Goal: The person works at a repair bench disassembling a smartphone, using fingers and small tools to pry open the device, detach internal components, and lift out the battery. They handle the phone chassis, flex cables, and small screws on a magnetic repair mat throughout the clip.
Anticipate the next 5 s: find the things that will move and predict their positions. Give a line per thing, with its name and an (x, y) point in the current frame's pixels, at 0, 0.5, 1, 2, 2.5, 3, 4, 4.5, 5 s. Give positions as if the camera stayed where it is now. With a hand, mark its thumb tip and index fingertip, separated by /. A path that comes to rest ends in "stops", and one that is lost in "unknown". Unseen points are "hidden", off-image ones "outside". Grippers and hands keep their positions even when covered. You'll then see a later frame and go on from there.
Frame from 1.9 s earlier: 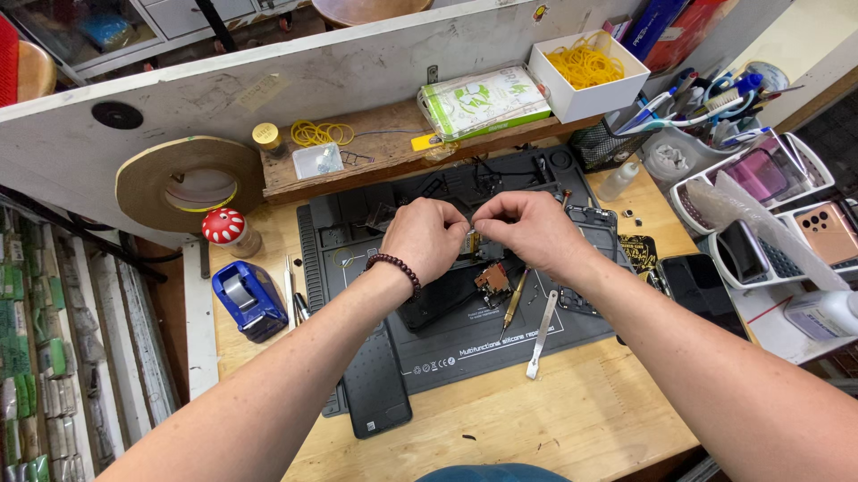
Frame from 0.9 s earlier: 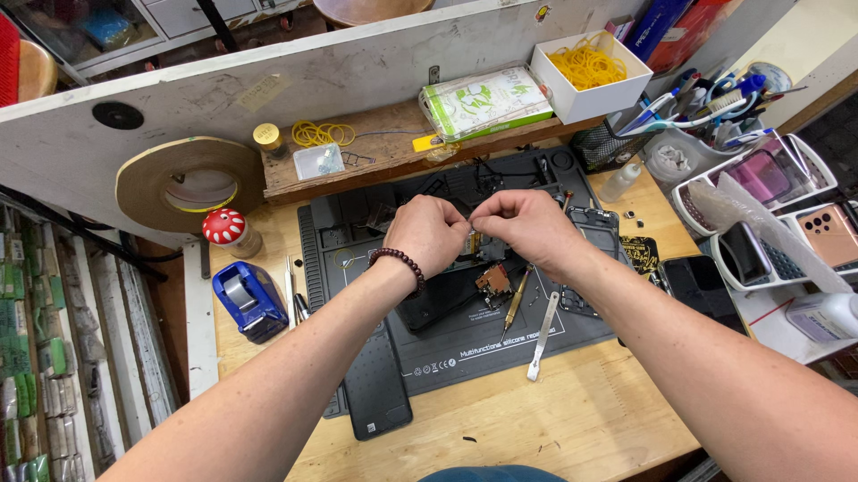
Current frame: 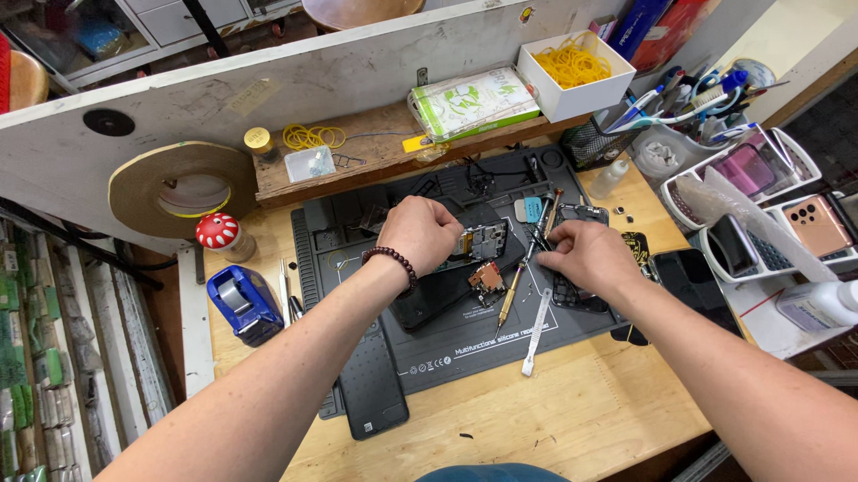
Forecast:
opened smartphone chassis: (468, 246) (466, 245) (461, 247) (461, 249) (459, 248) (446, 252) (451, 252) stops
black curved tweezers: (546, 246) (537, 211) (504, 228) (500, 227) (498, 227) (499, 228) (499, 228) (499, 229) (504, 207)
right hand: (549, 258)/(559, 244) (520, 223)/(515, 205) (489, 235)/(485, 224) (487, 234)/(484, 224) (486, 235)/(486, 226) (486, 236)/(485, 227) (488, 237)/(485, 229) (487, 238)/(486, 229) (490, 221)/(492, 208)

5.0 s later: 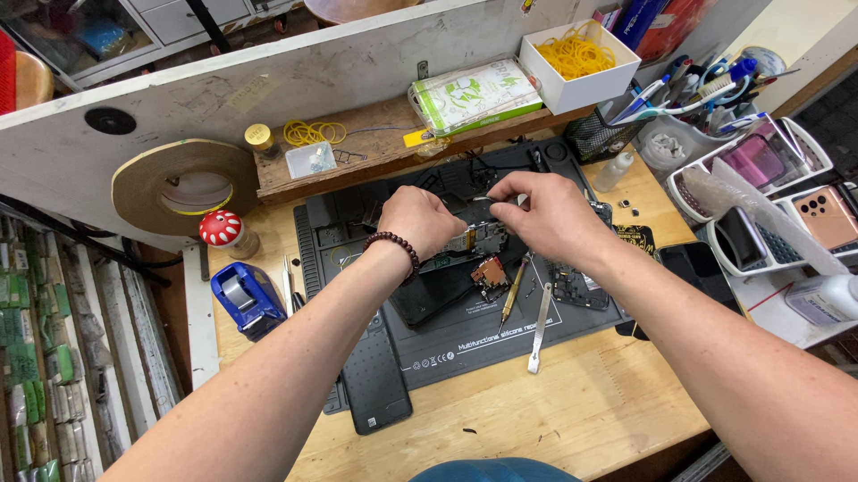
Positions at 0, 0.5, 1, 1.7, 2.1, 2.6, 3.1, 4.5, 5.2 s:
right hand: (494, 215)/(496, 202) (476, 232)/(474, 226) (476, 230)/(476, 229) (476, 231)/(476, 228) (476, 233)/(475, 224) (476, 230)/(478, 228) stops

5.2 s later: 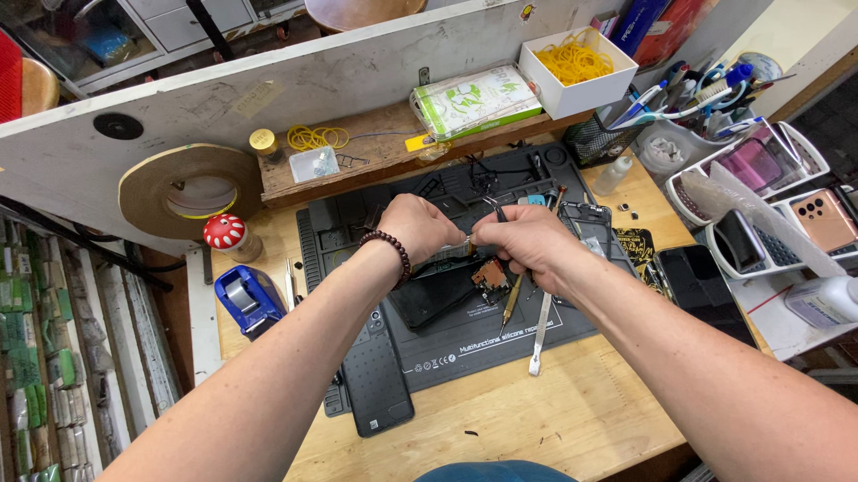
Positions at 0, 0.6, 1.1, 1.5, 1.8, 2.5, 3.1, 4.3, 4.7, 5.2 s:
black curved tweezers: (500, 214) (502, 208) (501, 221) (499, 222) (498, 223) (502, 219) (503, 222) (519, 203) (529, 211) (501, 218)
left hand: (460, 241)/(453, 240) (460, 240)/(452, 241) (457, 238)/(455, 237) (457, 238)/(456, 235) (458, 238)/(456, 235) (458, 236)/(457, 236) (463, 236)/(453, 236) (463, 229)/(458, 223) (439, 234)/(441, 222) (448, 221)/(447, 219)
right hand: (476, 237)/(479, 235) (485, 216)/(482, 221) (487, 228)/(482, 219) (486, 231)/(482, 224) (485, 232)/(481, 226) (489, 227)/(484, 220) (491, 229)/(488, 224) (508, 207)/(506, 199) (516, 216)/(517, 214) (487, 221)/(488, 214)

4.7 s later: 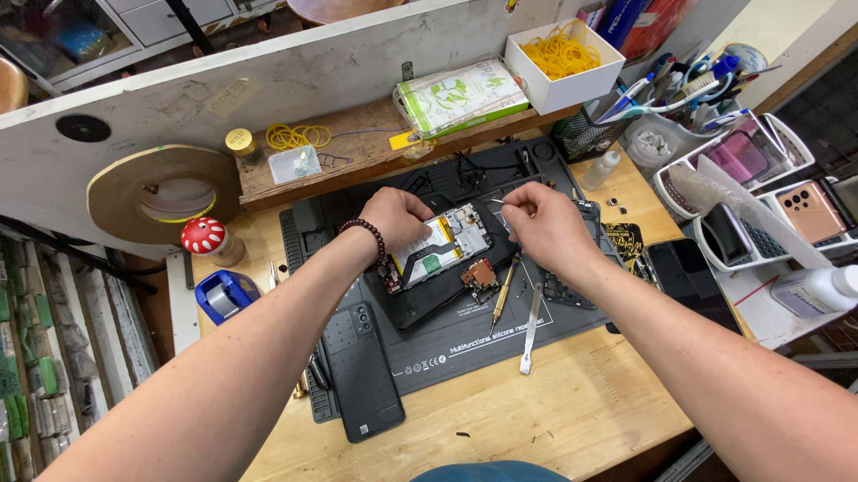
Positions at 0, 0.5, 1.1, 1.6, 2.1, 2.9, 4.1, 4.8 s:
black curved tweezers: (519, 208) (491, 215) (482, 221) (479, 218) (478, 217) (478, 220) (467, 213) (468, 210)
left hand: (428, 232)/(430, 220) (437, 218)/(436, 217) (446, 223)/(441, 219) (445, 220)/(439, 218) (448, 221)/(441, 219) (448, 223)/(444, 218) (460, 273)/(439, 226) (461, 272)/(434, 224)
right hand: (505, 213)/(506, 211) (476, 219)/(477, 211) (470, 227)/(470, 223) (468, 224)/(470, 220) (468, 221)/(468, 218) (469, 223)/(470, 221) (459, 228)/(454, 221) (461, 227)/(452, 220)

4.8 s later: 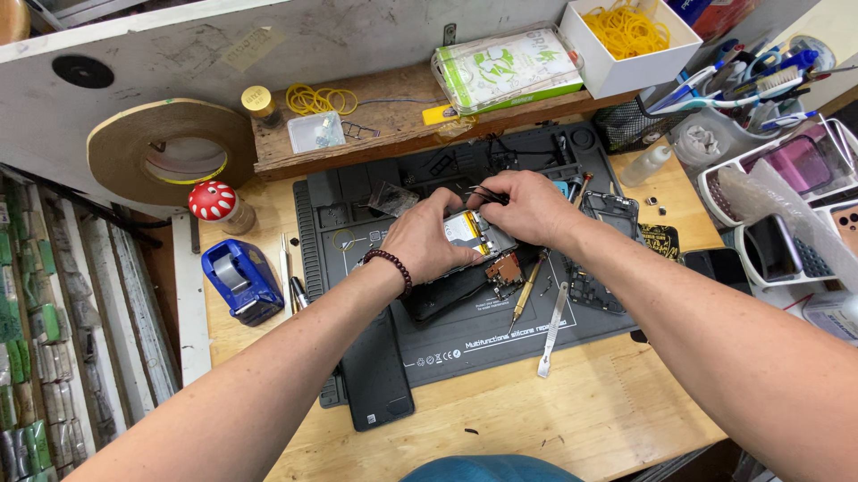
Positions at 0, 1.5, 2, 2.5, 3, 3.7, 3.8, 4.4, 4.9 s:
black curved tweezers: (492, 195) (512, 185) (524, 210) (524, 215) stops
left hand: (480, 262)/(455, 208) (467, 259)/(445, 219) (458, 243)/(447, 218) (468, 211)/(464, 214) (467, 216)/(464, 219) (468, 227)/(464, 220) stops
right hand: (483, 213)/(474, 205) (506, 202)/(502, 184) (503, 216)/(494, 195) (502, 222)/(493, 199) (505, 219)/(497, 202) (501, 225)/(495, 214) stops

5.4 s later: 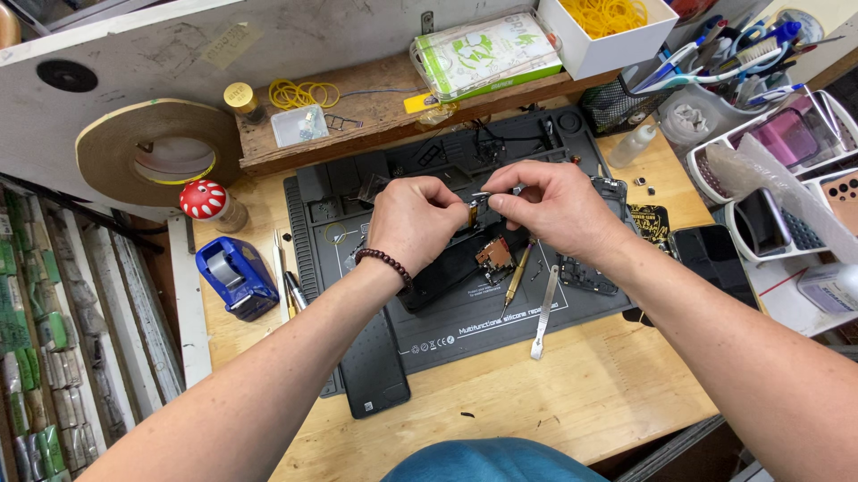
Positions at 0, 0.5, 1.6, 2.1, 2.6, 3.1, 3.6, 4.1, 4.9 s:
opened smartphone chassis: (469, 222) (468, 219) (457, 231) (454, 233) (456, 230) (456, 229) (455, 230) (475, 231) (475, 231)
black curved tweezers: (509, 193) (508, 191) (547, 267) (575, 314) stops
left hand: (462, 209)/(456, 211) (459, 207)/(455, 210) (455, 240)/(444, 199) (440, 270)/(435, 218) (438, 270)/(433, 214) (441, 269)/(434, 216) (442, 268)/(433, 213) (485, 223)/(465, 198) (491, 227)/(488, 203)
right hand: (493, 202)/(485, 192) (492, 204)/(485, 193) (549, 237)/(561, 235) (568, 255)/(589, 251) (560, 254)/(577, 233) (553, 262)/(548, 249) (546, 262)/(542, 256) (539, 229)/(540, 222) (519, 218)/(518, 195)

